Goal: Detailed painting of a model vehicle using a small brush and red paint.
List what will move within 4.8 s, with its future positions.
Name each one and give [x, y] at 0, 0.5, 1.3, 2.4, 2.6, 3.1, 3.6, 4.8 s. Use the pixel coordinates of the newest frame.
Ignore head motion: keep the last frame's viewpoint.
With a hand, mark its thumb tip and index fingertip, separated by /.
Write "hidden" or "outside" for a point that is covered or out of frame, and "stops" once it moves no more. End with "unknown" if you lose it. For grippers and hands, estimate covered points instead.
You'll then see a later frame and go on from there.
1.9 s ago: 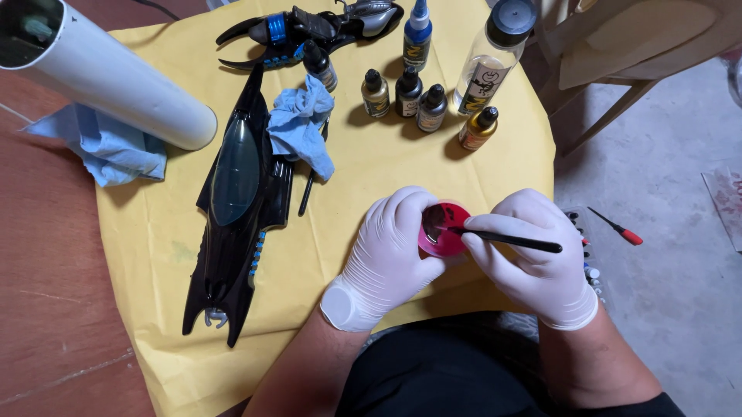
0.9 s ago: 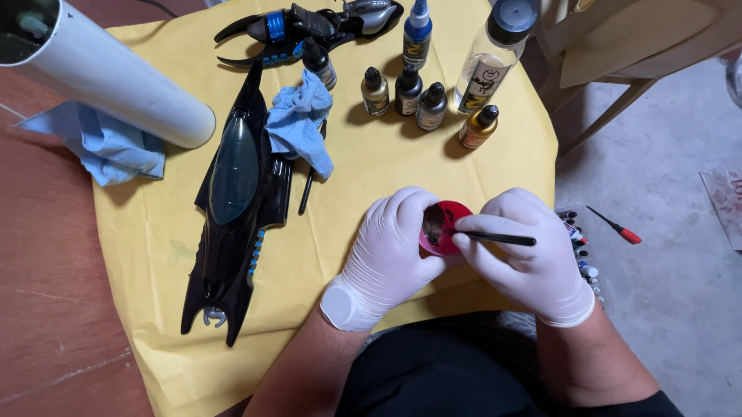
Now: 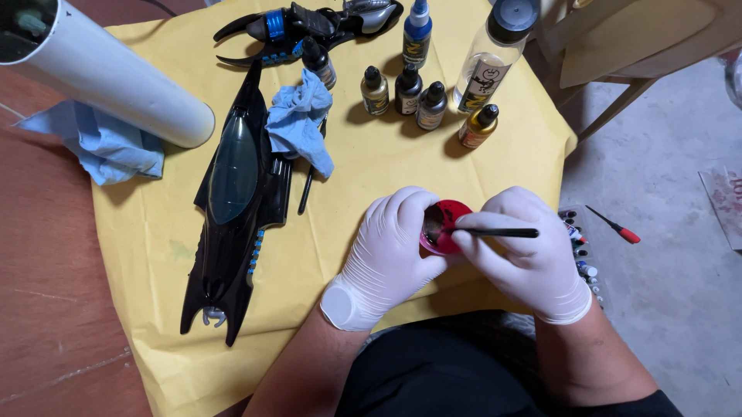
black fine-tipped paintbrush: [489, 232] [498, 233] [517, 222] [547, 234] [553, 282] [445, 321] [452, 317] [480, 303]
small crumpled blue cloth: [299, 120] [299, 120] [299, 120] [332, 172] [354, 230] [348, 234] [366, 248] [369, 248]
left hand: [443, 247]/[436, 202] [441, 247]/[437, 202] [451, 248]/[430, 190] [312, 203]/[316, 192] [332, 250]/[320, 220] [342, 282]/[346, 241] [358, 286]/[354, 262] [355, 287]/[358, 262]
right hand: [457, 231]/[457, 223] [465, 231]/[466, 227] [480, 215]/[478, 213] [523, 230]/[515, 224] [520, 276]/[513, 260] [424, 319]/[415, 302] [430, 313]/[420, 303] [462, 305]/[453, 292]

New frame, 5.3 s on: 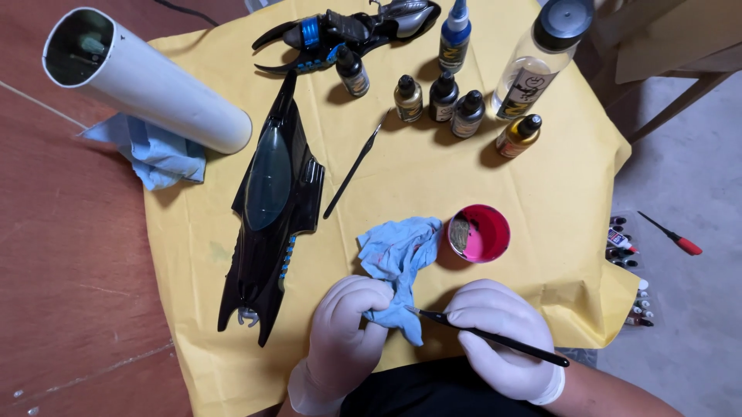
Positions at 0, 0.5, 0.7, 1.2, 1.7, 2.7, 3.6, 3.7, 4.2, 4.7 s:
pink paint cup: [478, 234] [478, 234] [478, 234] [478, 234] [478, 234] [462, 259] [445, 250] [448, 251] stops
black fine-tipped paintbrush: [489, 336] [531, 344] [572, 347] [667, 294] [602, 260] [514, 247] [564, 288] [555, 288] [520, 276] [504, 272]
small crumpled blue cloth: [398, 266] [387, 254] [388, 251] [388, 237] [395, 192] [410, 190] stops
left hand: [385, 299]/[384, 304] [364, 291]/[376, 280] [367, 290]/[385, 273] [376, 255]/[375, 247] [406, 222]/[413, 201] [462, 276]/[455, 207] [452, 251]/[427, 217] [460, 257]/[426, 216] [457, 260]/[436, 221] [441, 259]/[438, 221]
right hand: [463, 331]/[454, 322] [513, 348]/[497, 333] [553, 352]/[534, 338] [652, 302]/[655, 276] [587, 261]/[557, 236] [472, 283]/[469, 224] [526, 278]/[528, 270] [524, 279]/[518, 268] [499, 263]/[497, 264] [489, 254]/[480, 254]

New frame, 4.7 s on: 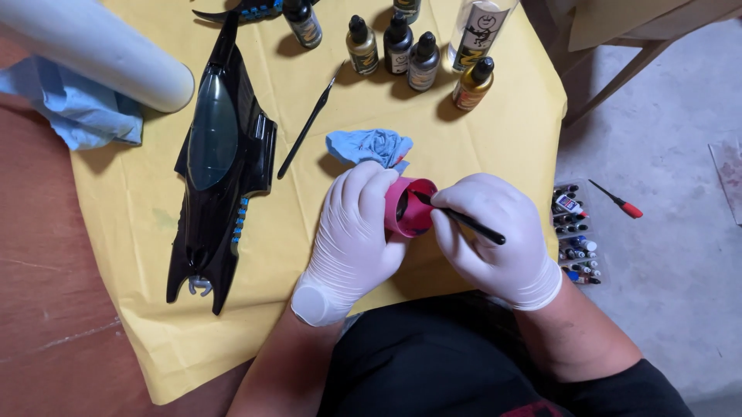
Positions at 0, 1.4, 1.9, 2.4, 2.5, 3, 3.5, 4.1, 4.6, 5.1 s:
black fine-tipped paintbrush: [458, 217] [460, 226] [465, 227] [462, 223] [467, 218] [469, 220] [466, 225] [470, 221] [462, 223] [476, 216]
right hand: [443, 201]/[434, 201] [443, 216]/[436, 223] [445, 216]/[440, 220] [444, 213]/[439, 219] [449, 205]/[445, 211] [447, 207]/[443, 215] [445, 214]/[438, 220] [448, 209]/[444, 215] [442, 210]/[440, 217] [455, 205]/[448, 209]

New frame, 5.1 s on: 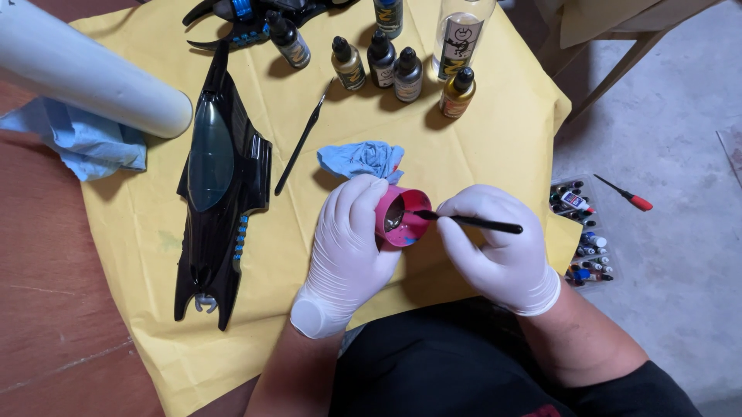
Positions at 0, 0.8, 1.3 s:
pink paint cup: [403, 218] [406, 212] [436, 187]
black fine-tipped paintbrush: [466, 220] [498, 223] [534, 208]
left hand: [395, 220]/[383, 183] [412, 228]/[384, 177] [442, 200]/[419, 156]
right hand: [446, 211]/[438, 215] [466, 221]/[470, 215] [517, 196]/[511, 200]

